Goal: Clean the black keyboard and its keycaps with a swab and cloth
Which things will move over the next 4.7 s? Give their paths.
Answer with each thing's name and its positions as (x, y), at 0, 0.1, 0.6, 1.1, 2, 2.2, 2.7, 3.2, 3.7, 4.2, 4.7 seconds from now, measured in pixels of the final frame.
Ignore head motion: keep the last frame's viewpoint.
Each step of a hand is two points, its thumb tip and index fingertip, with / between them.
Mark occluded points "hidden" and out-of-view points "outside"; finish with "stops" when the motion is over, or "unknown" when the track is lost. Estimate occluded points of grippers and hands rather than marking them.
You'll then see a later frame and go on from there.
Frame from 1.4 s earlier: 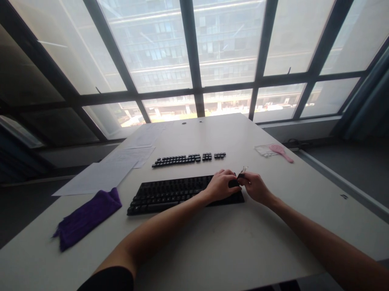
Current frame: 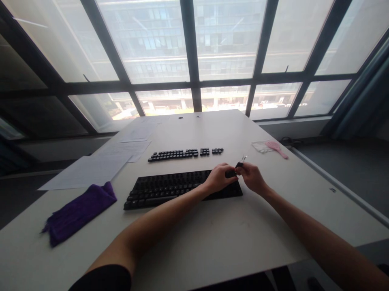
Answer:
wire keycap puller with black handle: (240, 165) (240, 165) (238, 167) (238, 167) (244, 162) (248, 160) stops
black keycap: hidden hidden hidden hidden (237, 173) (222, 158) (225, 161) (227, 160) (225, 155) stops
left hand: (238, 179)/(237, 173) (237, 178)/(237, 169) (237, 177)/(237, 169) (238, 181)/(238, 168) (234, 170)/(236, 170) (225, 159)/(225, 159) (223, 165)/(225, 163) (225, 162)/(226, 163) (225, 156)/(224, 154) (224, 155)/(223, 153) (220, 150)/(219, 150)
right hand: (238, 168)/(238, 173) (239, 168)/(237, 172) (237, 171)/(233, 173) (237, 170)/(233, 172) (240, 164)/(240, 171) (244, 161)/(243, 168) stops

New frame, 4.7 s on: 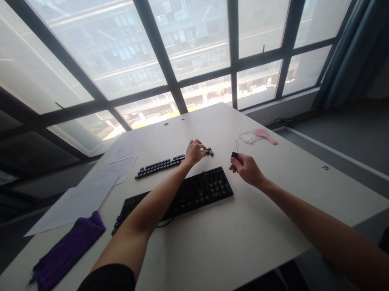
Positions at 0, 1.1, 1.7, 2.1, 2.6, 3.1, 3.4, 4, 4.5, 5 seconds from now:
wire keycap puller with black handle: (235, 155) (235, 154) (212, 174) (150, 192) (122, 209) (118, 218) (126, 210) (127, 203) (136, 192) (141, 194)
black keycap: hidden hidden hidden hidden hidden hidden hidden (112, 225) (108, 218) (130, 189)
left hand: (207, 150)/(206, 150) (201, 149)/(200, 148) (124, 210)/(129, 205) (126, 230)/(133, 217) (124, 229)/(130, 219) (124, 230)/(127, 227) (124, 229)/(128, 222) (125, 226)/(130, 220) (121, 217)/(123, 212) (135, 189)/(138, 185)
right hand: (231, 158)/(232, 166) (232, 158)/(232, 165) (208, 180)/(211, 184) (145, 200)/(152, 203) (123, 214)/(127, 215) (121, 224)/(121, 230) (127, 216)/(129, 218) (123, 209)/(127, 211) (129, 197)/(134, 198) (135, 198)/(139, 200)

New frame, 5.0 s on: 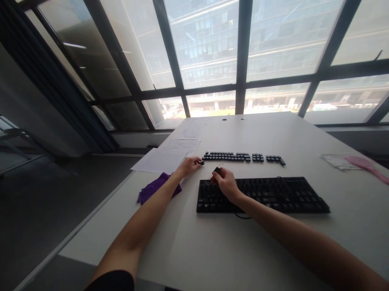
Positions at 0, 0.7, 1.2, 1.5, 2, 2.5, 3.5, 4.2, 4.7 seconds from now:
wire keycap puller with black handle: (217, 171) (220, 171) (219, 171) (219, 171) (218, 172) (211, 181) (211, 188) (216, 184) (218, 181)
left hand: (201, 165)/(203, 162) (204, 162)/(205, 161) (204, 162)/(205, 159) (204, 162)/(205, 159) (204, 162)/(204, 159) (208, 184)/(211, 185) (206, 193)/(210, 195) (215, 197)/(215, 195) (212, 193)/(212, 191)
right hand: (213, 172)/(214, 175) (215, 173)/(216, 177) (214, 173)/(216, 177) (214, 173)/(215, 177) (214, 174)/(215, 177) (211, 185)/(212, 189) (212, 194)/(211, 198) (216, 188)/(217, 193) (216, 185)/(215, 190)

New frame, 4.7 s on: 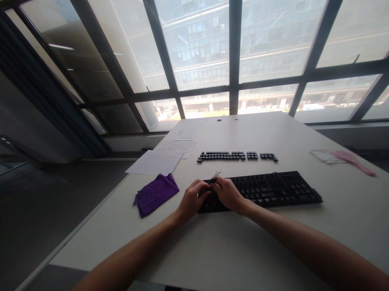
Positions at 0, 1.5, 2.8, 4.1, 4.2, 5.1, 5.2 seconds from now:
wire keycap puller with black handle: (214, 179) (217, 175) (217, 176) (219, 174) (220, 173) (211, 188) (212, 188)
black keycap: (211, 188) (205, 167) (203, 159) stops
left hand: (209, 192)/(209, 189) (206, 168)/(207, 167) (203, 161)/(204, 159) (199, 161)/(200, 159) (199, 160)/(200, 158) (213, 197)/(215, 196) (215, 200)/(215, 197)
right hand: (212, 184)/(211, 189) (214, 177)/(215, 182) (214, 179)/(214, 184) (215, 177)/(216, 182) (216, 177)/(217, 182) (213, 193)/(211, 195) (214, 194)/(212, 196)

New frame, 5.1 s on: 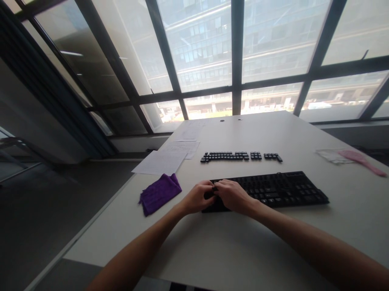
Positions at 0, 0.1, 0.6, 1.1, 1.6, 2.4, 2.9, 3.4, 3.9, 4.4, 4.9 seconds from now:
wire keycap puller with black handle: (215, 188) (215, 188) (222, 180) (222, 176) (225, 174) (223, 175) (223, 176) (225, 173) (220, 178) (221, 182) (225, 183)
black keycap: hidden hidden hidden hidden (219, 182) (211, 164) (208, 159) stops
left hand: (217, 196)/(219, 196) (219, 200)/(219, 197) (220, 192)/(221, 190) (218, 188)/(220, 183) (217, 188)/(222, 186) (212, 165)/(212, 165) (210, 162)/(211, 159) (210, 162)/(211, 159) (217, 173)/(221, 172) (220, 187)/(221, 190) (222, 196)/(223, 193)
right hand: (217, 192)/(215, 195) (217, 193)/(215, 195) (221, 183)/(222, 189) (221, 179)/(221, 183) (222, 178)/(222, 182) (221, 179)/(221, 184) (222, 179)/(221, 184) (222, 177)/(222, 181) (222, 184)/(222, 188) (222, 188)/(221, 192) (225, 188)/(224, 191)

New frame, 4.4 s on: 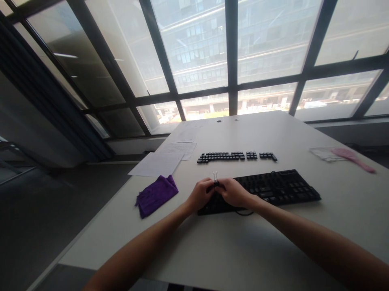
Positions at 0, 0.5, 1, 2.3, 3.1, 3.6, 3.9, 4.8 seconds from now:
wire keycap puller with black handle: (216, 183) (221, 184) (223, 181) (226, 175) stops
black keycap: hidden hidden hidden (202, 176) (210, 163) stops
left hand: (216, 188)/(217, 191) (218, 196)/(219, 194) (219, 189)/(221, 185) (204, 176)/(204, 174) (209, 164)/(210, 164) (210, 162)/(210, 159) (209, 162)/(210, 161) (218, 187)/(224, 187)
right hand: (217, 188)/(217, 193) (220, 188)/(219, 192) (221, 184)/(218, 188) (222, 179)/(222, 184) (222, 180)/(222, 186) (222, 180)/(222, 186) (222, 180)/(222, 186) (224, 183)/(224, 185)

